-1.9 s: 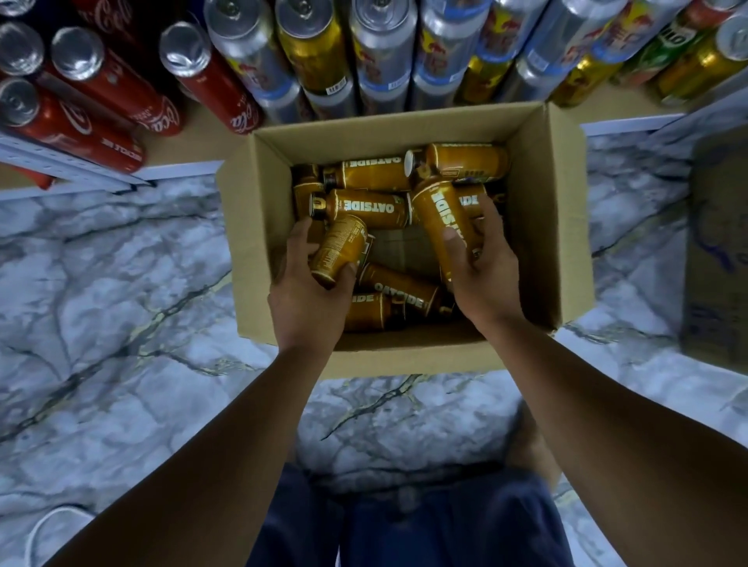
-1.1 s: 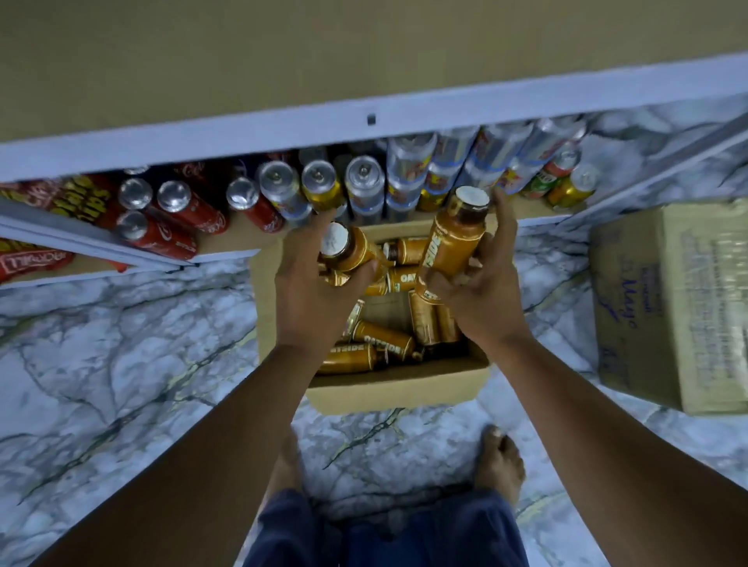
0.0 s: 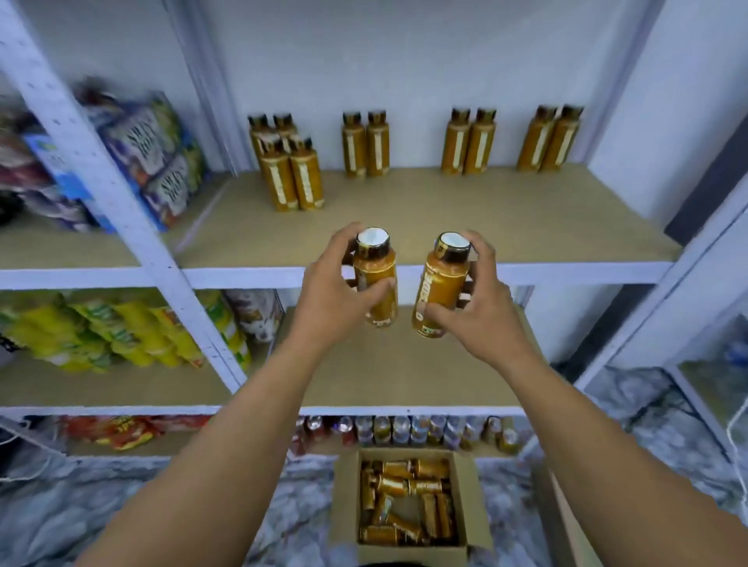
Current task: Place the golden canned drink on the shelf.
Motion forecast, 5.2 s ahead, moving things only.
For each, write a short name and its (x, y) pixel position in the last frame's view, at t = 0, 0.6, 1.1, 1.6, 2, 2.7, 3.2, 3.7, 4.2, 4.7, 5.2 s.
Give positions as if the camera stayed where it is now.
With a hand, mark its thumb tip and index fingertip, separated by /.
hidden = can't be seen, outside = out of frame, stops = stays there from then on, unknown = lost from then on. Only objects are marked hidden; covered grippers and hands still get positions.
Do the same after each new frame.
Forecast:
golden Oatside bottle: (375, 277) (345, 215) (349, 203) (356, 201) (358, 200) (359, 197) (359, 194) (364, 188) (372, 174) stops
golden Oatside bottle: (441, 285) (411, 213) (401, 205) (397, 201) (395, 198) (391, 198) (391, 194) (393, 187) (400, 173) stops
left hand: (390, 282)/(366, 229) (360, 208)/(341, 163) (364, 208)/(335, 153) (367, 216)/(328, 169) (367, 216)/(332, 166) (368, 212)/(342, 169) (366, 187)/(347, 142) (370, 182)/(359, 145) (380, 168)/(369, 131) stops
right hand: (419, 308)/(457, 233) (399, 230)/(421, 160) (387, 225)/(418, 161) (390, 222)/(411, 164) (389, 216)/(413, 167) (385, 215)/(408, 170) (380, 188)/(400, 144) (385, 182)/(397, 141) (392, 167)/(403, 132) stops

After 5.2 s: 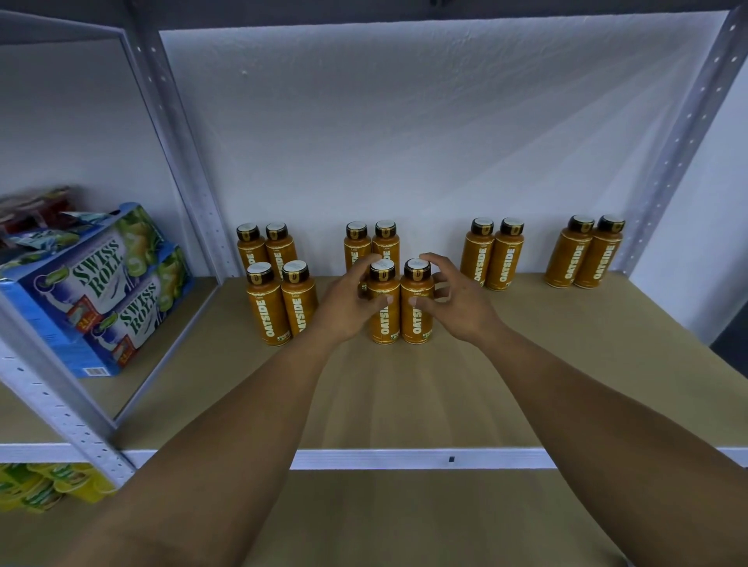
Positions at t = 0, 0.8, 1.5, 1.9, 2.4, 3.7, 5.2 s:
left hand: (392, 297)/(378, 254) (392, 297)/(377, 254) (395, 303)/(367, 252) (398, 362)/(372, 327) (417, 456)/(408, 430) outside outside
right hand: (411, 297)/(423, 254) (409, 298)/(423, 254) (410, 303)/(438, 250) (429, 359)/(440, 329) (449, 449)/(452, 424) outside outside

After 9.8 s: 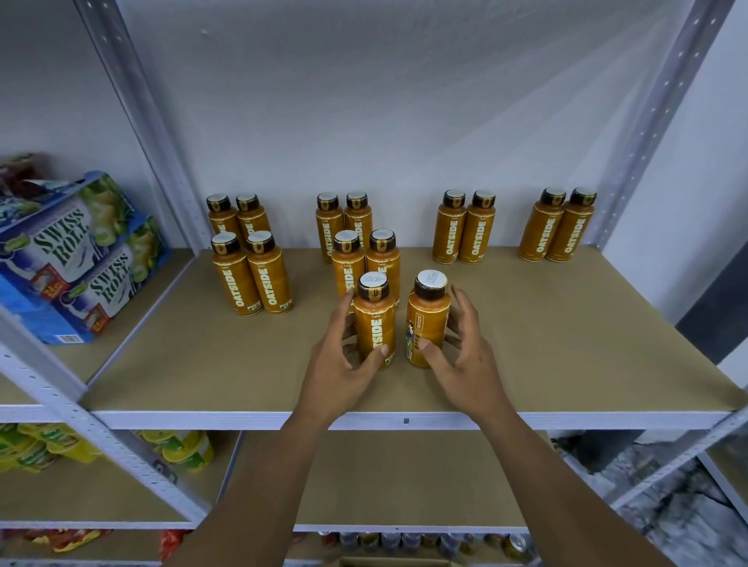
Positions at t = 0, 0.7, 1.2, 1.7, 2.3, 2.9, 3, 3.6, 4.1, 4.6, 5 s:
golden Oatside bottle: (374, 319) (374, 319) (374, 319) (374, 320) (376, 321) (377, 322) (377, 322) (377, 324) (384, 322) (447, 310) (487, 292)
golden Oatside bottle: (428, 319) (427, 319) (426, 320) (424, 320) (419, 322) (419, 323) (420, 323) (418, 324) (424, 323) (487, 313) (525, 294)
left hand: (387, 346)/(349, 288) (387, 346)/(348, 287) (386, 346)/(349, 287) (386, 345)/(349, 286) (386, 346)/(352, 286) (388, 349)/(354, 287) (387, 348)/(354, 288) (379, 320)/(358, 257) (384, 319)/(377, 262) (450, 306)/(445, 254) (490, 288)/(485, 237)
right hand: (420, 338)/(456, 286) (412, 338)/(450, 286) (420, 345)/(450, 288) (413, 342)/(448, 288) (411, 347)/(443, 291) (410, 348)/(443, 291) (410, 348)/(443, 291) (411, 318)/(435, 259) (420, 316)/(435, 266) (485, 308)/(500, 260) (523, 286)/(537, 245)

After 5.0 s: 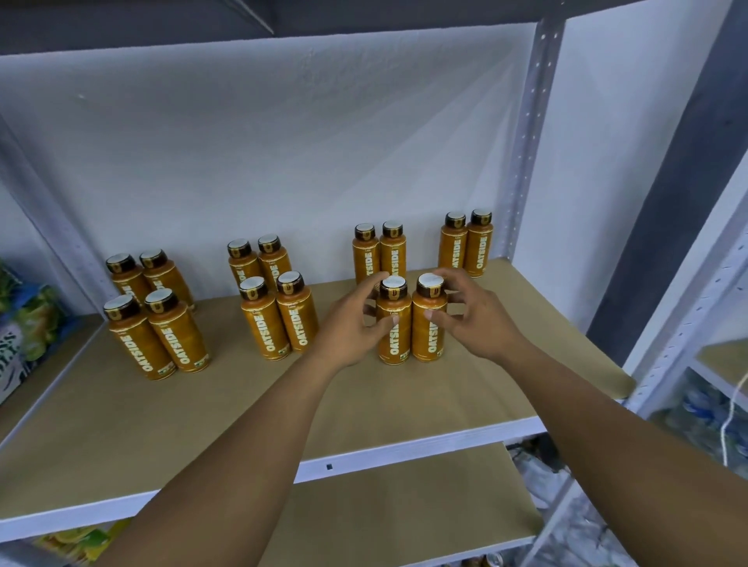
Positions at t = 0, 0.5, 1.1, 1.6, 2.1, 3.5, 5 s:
golden Oatside bottle: (394, 320) (404, 306) (406, 300) (406, 298) (406, 297) (404, 297) (381, 349)
golden Oatside bottle: (429, 318) (438, 302) (438, 295) (438, 293) (437, 293) (436, 293) (412, 347)
left hand: (396, 316)/(385, 268) (407, 302)/(394, 258) (409, 297)/(392, 255) (408, 295)/(392, 253) (408, 295)/(392, 253) (407, 299)/(389, 252) outside
right hand: (426, 311)/(433, 270) (433, 297)/(438, 260) (433, 291)/(437, 253) (432, 289)/(437, 251) (433, 289)/(436, 252) (439, 298)/(443, 259) outside

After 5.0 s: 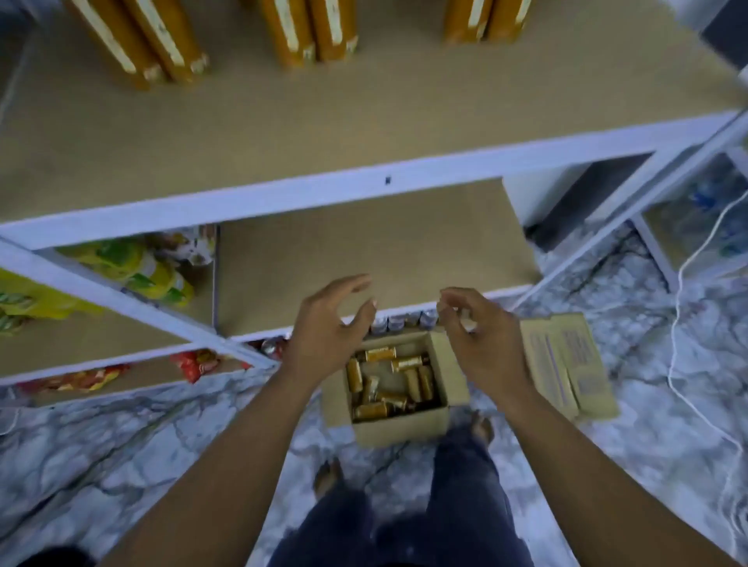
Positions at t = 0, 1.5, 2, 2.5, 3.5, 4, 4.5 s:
golden Oatside bottle: (370, 389) (374, 384) (376, 377) (376, 374) (382, 370) (384, 367) (383, 355)
left hand: (371, 300)/(370, 282) (381, 385)/(371, 366) (380, 375)/(368, 355) (380, 371)/(365, 355) (380, 375)/(366, 355) (383, 378)/(363, 359) (389, 358)/(372, 338)
right hand: (444, 304)/(441, 298) (410, 372)/(415, 355) (409, 367)/(414, 351) (405, 366)/(409, 352) (404, 366)/(414, 351) (406, 364)/(418, 348) (411, 354)/(424, 337)

